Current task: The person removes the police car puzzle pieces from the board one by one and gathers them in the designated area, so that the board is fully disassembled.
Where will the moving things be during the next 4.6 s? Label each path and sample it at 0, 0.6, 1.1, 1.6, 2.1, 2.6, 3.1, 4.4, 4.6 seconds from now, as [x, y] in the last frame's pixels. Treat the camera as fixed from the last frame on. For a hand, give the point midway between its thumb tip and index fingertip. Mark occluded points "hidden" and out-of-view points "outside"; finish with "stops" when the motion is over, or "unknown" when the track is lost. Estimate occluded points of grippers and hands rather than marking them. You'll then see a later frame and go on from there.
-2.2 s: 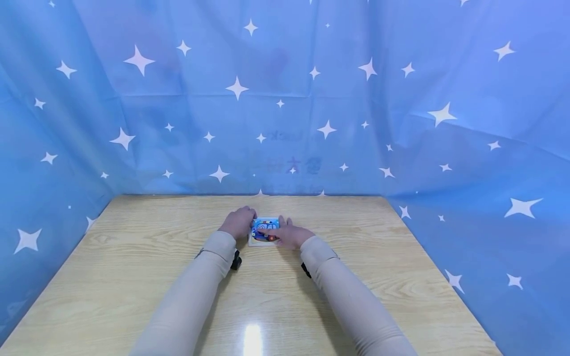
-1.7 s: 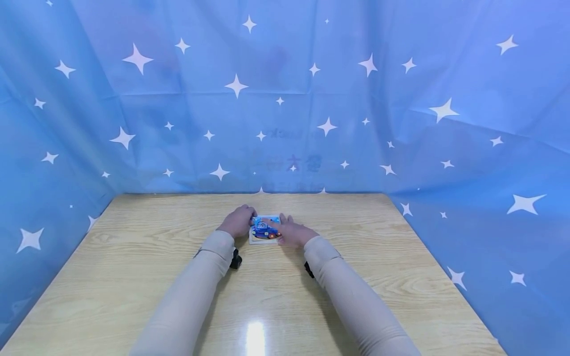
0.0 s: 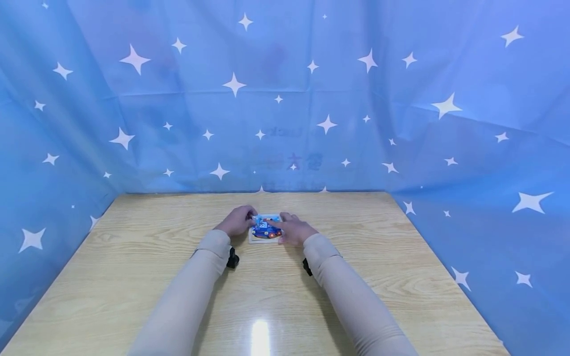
light blue corner puzzle piece: [256, 219] [251, 214] [248, 215] [237, 217] [227, 216] [218, 218] stops
left hand: [262, 219] [256, 213] [253, 213] [244, 213] [234, 213] [225, 214] [221, 215] [221, 209] [224, 211]

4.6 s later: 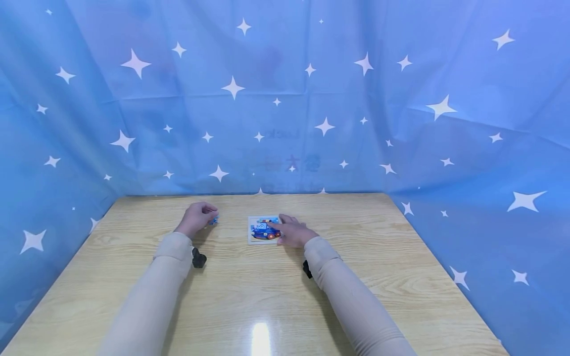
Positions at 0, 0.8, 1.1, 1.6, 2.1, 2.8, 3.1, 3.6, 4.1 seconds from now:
left hand: [224, 213] [248, 221] [254, 223] [260, 225] [262, 223] [266, 221] [267, 221] [267, 217] [272, 219]

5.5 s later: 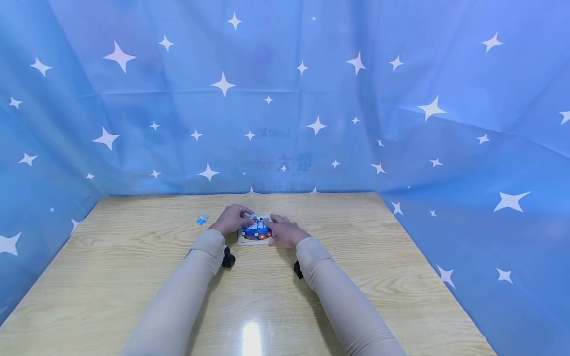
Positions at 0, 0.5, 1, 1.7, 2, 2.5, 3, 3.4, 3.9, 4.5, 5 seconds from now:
puzzle piece with police siren: [254, 219] [251, 215] [242, 213] [227, 214] [221, 213] [209, 212] [196, 211] [188, 213] [180, 216] stops
left hand: [261, 218] [257, 215] [249, 213] [234, 214] [227, 214] [214, 213] [201, 213] [193, 213] [185, 215] stops

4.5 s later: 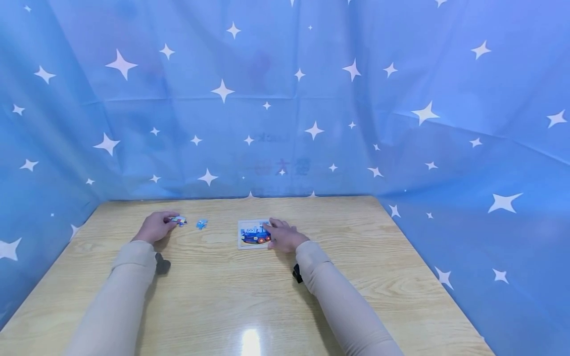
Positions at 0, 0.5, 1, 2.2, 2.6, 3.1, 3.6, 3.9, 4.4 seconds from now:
left hand: [183, 220] [182, 221] [177, 222] [210, 219] [223, 218] [240, 218] [252, 219] [260, 219] [267, 221]

